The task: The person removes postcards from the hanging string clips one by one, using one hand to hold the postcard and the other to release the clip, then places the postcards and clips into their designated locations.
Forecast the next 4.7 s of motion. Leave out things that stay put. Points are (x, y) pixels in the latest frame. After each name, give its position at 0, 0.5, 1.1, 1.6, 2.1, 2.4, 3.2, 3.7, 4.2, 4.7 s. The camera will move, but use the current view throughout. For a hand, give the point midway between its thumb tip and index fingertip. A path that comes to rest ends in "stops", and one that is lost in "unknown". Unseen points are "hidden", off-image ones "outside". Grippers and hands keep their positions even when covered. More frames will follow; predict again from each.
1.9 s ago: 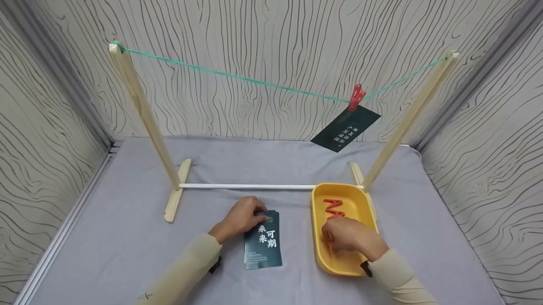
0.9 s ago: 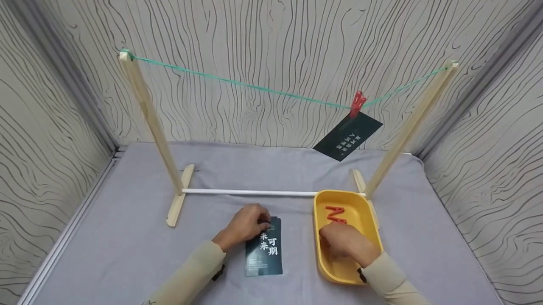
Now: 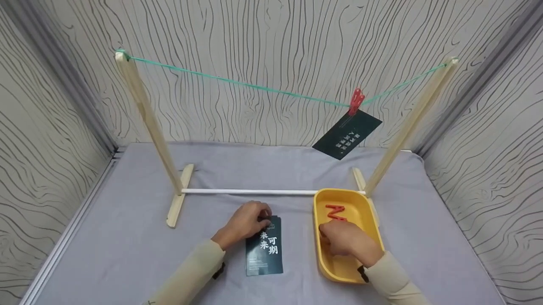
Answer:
red plastic clothespin: (327, 241) (336, 248) stops
left hand: (277, 225) (279, 215) (284, 203) (290, 193) (296, 182) (299, 176) (310, 168) (319, 161) (329, 156) (336, 157)
right hand: (334, 253) (335, 245) (338, 220) (344, 192) (356, 161) (367, 146) (378, 111) (369, 101) (363, 103) (362, 101)

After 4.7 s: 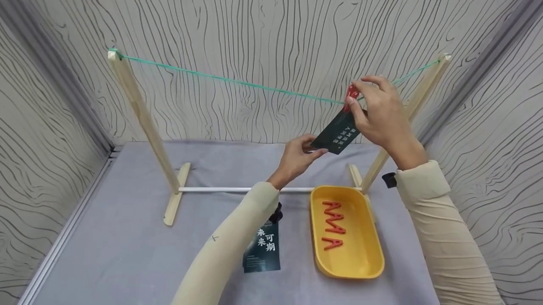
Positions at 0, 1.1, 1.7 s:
red plastic clothespin: (350, 97) (347, 101) (344, 107)
right hand: (356, 98) (350, 108) (348, 116)

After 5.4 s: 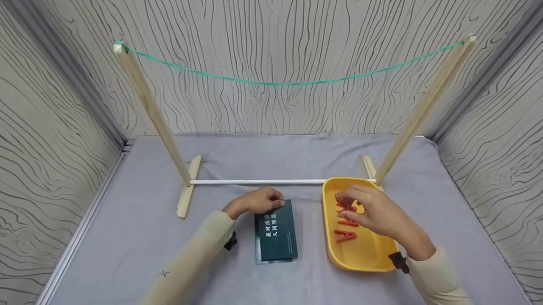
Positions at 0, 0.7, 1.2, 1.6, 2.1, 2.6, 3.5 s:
red plastic clothespin: (344, 202) (340, 243) (338, 247) (340, 250) (341, 250) (340, 250) (345, 255)
left hand: (288, 214) (289, 218) (288, 219) (288, 219) (287, 219) (286, 218) (259, 185)
right hand: (344, 216) (344, 257) (342, 259) (343, 261) (342, 262) (343, 262) (360, 205)

